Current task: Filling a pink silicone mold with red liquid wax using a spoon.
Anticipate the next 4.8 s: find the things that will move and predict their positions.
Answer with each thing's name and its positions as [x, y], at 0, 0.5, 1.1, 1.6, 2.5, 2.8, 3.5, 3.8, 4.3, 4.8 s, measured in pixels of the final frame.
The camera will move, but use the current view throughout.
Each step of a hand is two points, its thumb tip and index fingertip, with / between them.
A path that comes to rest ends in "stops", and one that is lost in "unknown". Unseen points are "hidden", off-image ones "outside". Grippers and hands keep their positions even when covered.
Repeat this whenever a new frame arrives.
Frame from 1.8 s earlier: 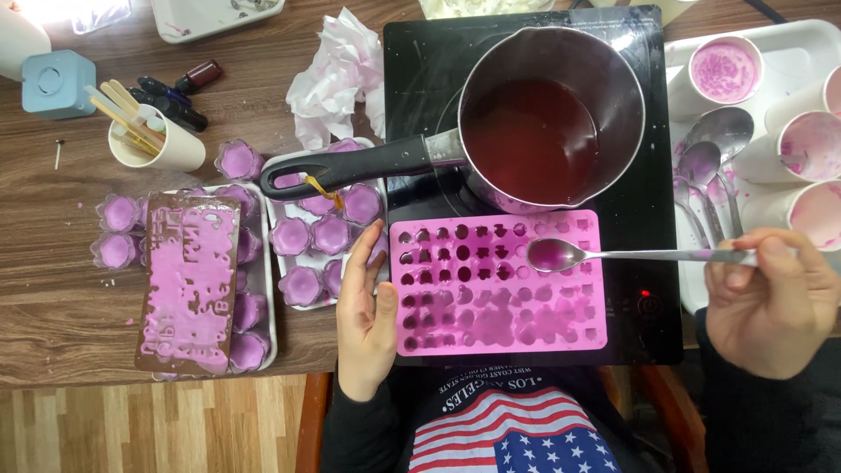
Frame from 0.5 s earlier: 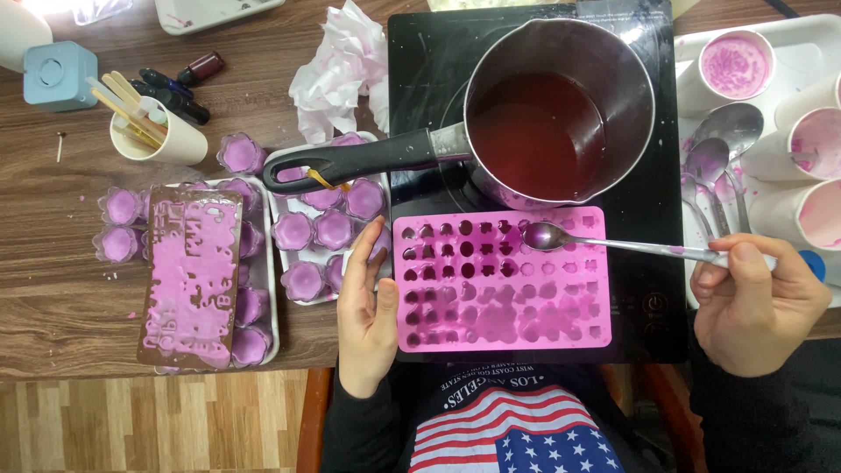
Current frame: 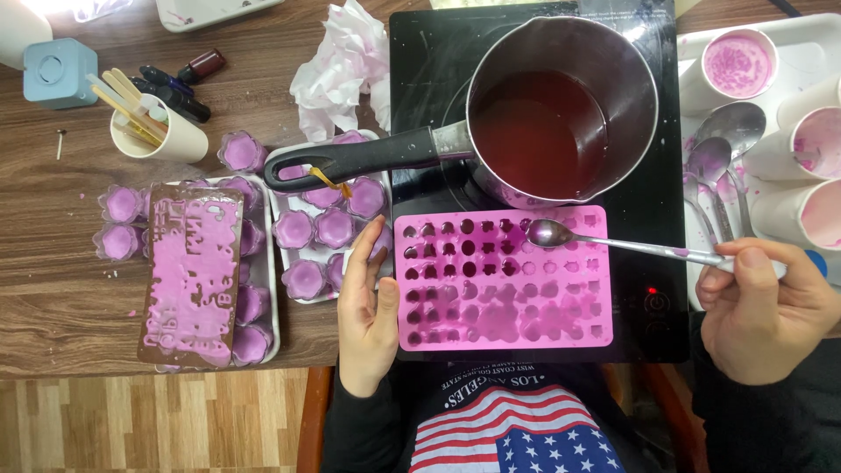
long-handled metal spoon: [650, 248] [652, 260] [621, 294] [624, 287] [651, 277] [624, 276] [623, 272] [613, 281] [606, 275] [619, 268]
right hand: [750, 251]/[726, 259] [753, 272]/[726, 281] [713, 322]/[708, 304] [710, 307]/[705, 294] [759, 312]/[750, 292] [711, 298]/[710, 290] [716, 294]/[712, 293] [698, 299]/[698, 296] [696, 283]/[694, 283] [711, 271]/[701, 266]

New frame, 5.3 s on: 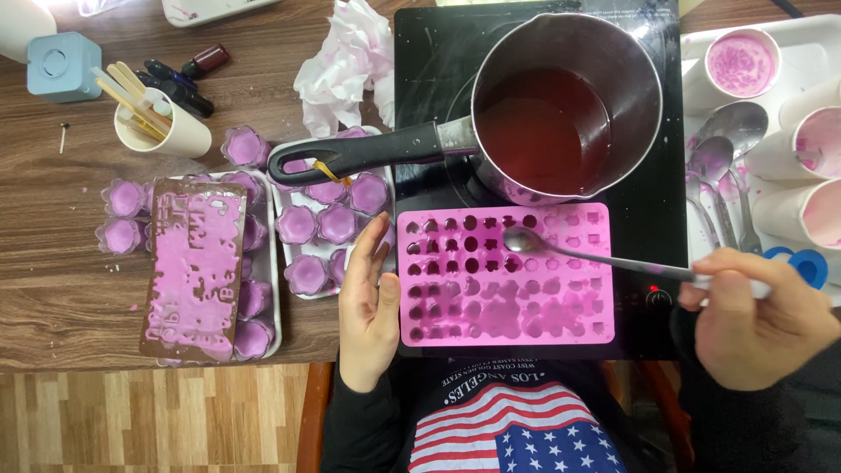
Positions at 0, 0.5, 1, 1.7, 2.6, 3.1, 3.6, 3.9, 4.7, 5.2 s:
long-handled metal spoon: [627, 264] [649, 254] [689, 257] [616, 123] [619, 147] [661, 202] [632, 245] [632, 243] [647, 249] [678, 128]
right hand: [733, 262]/[705, 263] [755, 260]/[729, 268] [837, 280]/[820, 263] [708, 120]/[678, 130] [755, 144]/[722, 165] [825, 189]/[781, 213] [747, 241]/[719, 255] [750, 240]/[719, 252] [791, 254]/[757, 270] [833, 173]/[788, 175]

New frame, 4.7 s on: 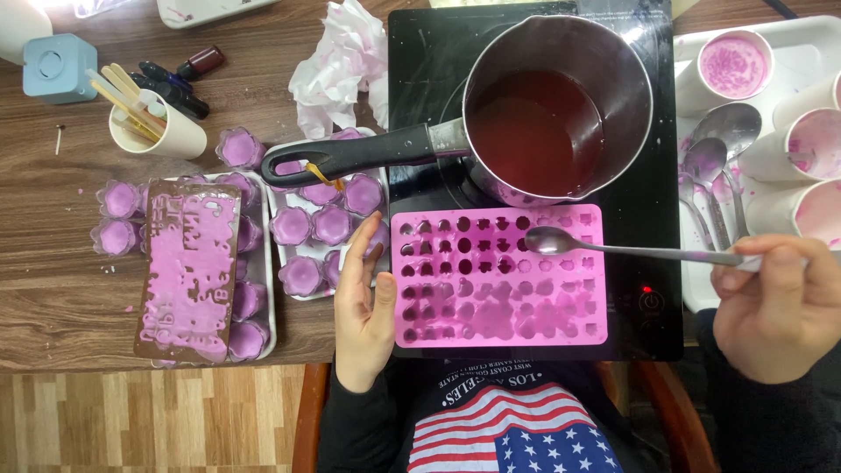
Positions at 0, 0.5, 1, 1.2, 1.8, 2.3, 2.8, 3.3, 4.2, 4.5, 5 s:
long-handled metal spoon: [641, 251] [671, 131] [605, 149] [592, 150] [663, 182] [631, 237] [631, 245] [646, 268] [686, 197] [625, 148] [607, 148]
right hand: [783, 255]/[750, 272] [824, 175]/[779, 177] [683, 123]/[654, 141] [695, 122]/[663, 142] [824, 164]/[783, 187] [753, 229]/[728, 245] [749, 237]/[722, 252] [767, 266]/[737, 276] outside/[826, 222] [731, 142]/[702, 155] [743, 131]/[707, 152]

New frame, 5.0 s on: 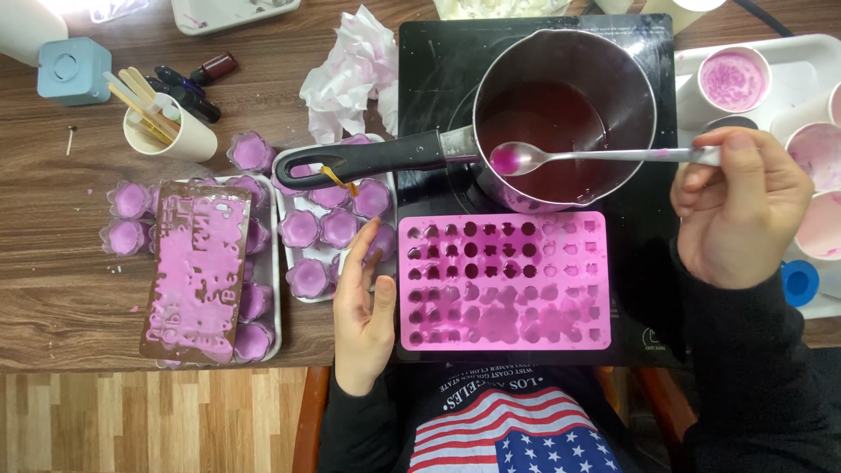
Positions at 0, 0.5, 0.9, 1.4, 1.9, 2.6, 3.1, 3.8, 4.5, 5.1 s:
long-handled metal spoon: [607, 155] [657, 218] [626, 254] [636, 257] [666, 185] [621, 125] [597, 147] [608, 148] [642, 248] [629, 251]
pink silicone mold: [505, 281] [505, 281] [505, 281] [505, 281] [505, 281] [503, 281] [492, 282] stops
left hand: [388, 277]/[371, 223] [391, 274]/[374, 220] [399, 272]/[382, 221] [399, 273]/[380, 222] [394, 268]/[373, 224] [399, 270]/[388, 243] [389, 270]/[384, 246] [384, 265]/[373, 235] [381, 261]/[368, 221] [383, 262]/[372, 220]
right hand: [738, 140]/[704, 160] [806, 196]/[767, 222] [745, 235]/[719, 251] [759, 238]/[728, 256] [823, 163]/[783, 193] [703, 124]/[681, 131] [673, 124]/[647, 142] [738, 139]/[706, 158] [768, 235]/[734, 247] [740, 248]/[714, 259]

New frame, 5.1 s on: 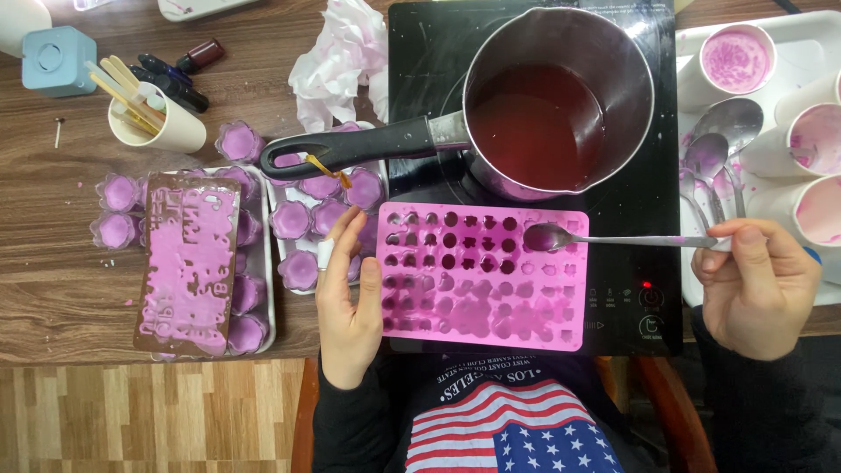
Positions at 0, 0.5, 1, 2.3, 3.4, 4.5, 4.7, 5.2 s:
long-handled metal spoon: [631, 240] [639, 248] [663, 238] [603, 130] [631, 246] [646, 243] [651, 239] [638, 255]
right hand: [746, 236]/[719, 248] [756, 244]/[727, 253] [816, 226]/[776, 246] [743, 106]/[705, 129] [754, 224]/[727, 241] [784, 227]/[752, 247] [787, 230]/[754, 247] [780, 268]/[750, 260]

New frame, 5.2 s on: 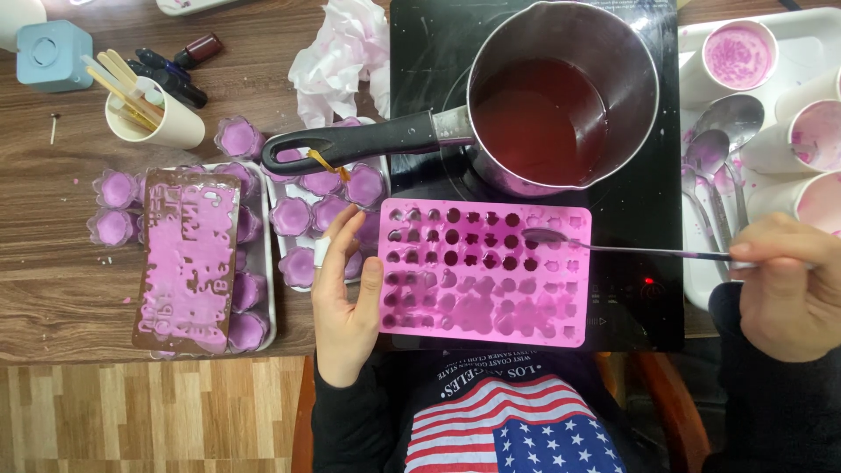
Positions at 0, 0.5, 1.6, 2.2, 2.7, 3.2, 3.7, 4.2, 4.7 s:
long-handled metal spoon: [640, 251] [633, 258] [605, 122] [619, 123] [646, 131] [674, 222] [642, 230] [644, 234] [652, 246]
right hand: [784, 263]/[753, 255] [760, 257]/[732, 247] [687, 101]/[659, 119] [763, 109]/[725, 135] [798, 126]/[762, 150] [828, 211]/[786, 237] [763, 234]/[733, 249] [767, 239]/[734, 250] [771, 259]/[738, 268]

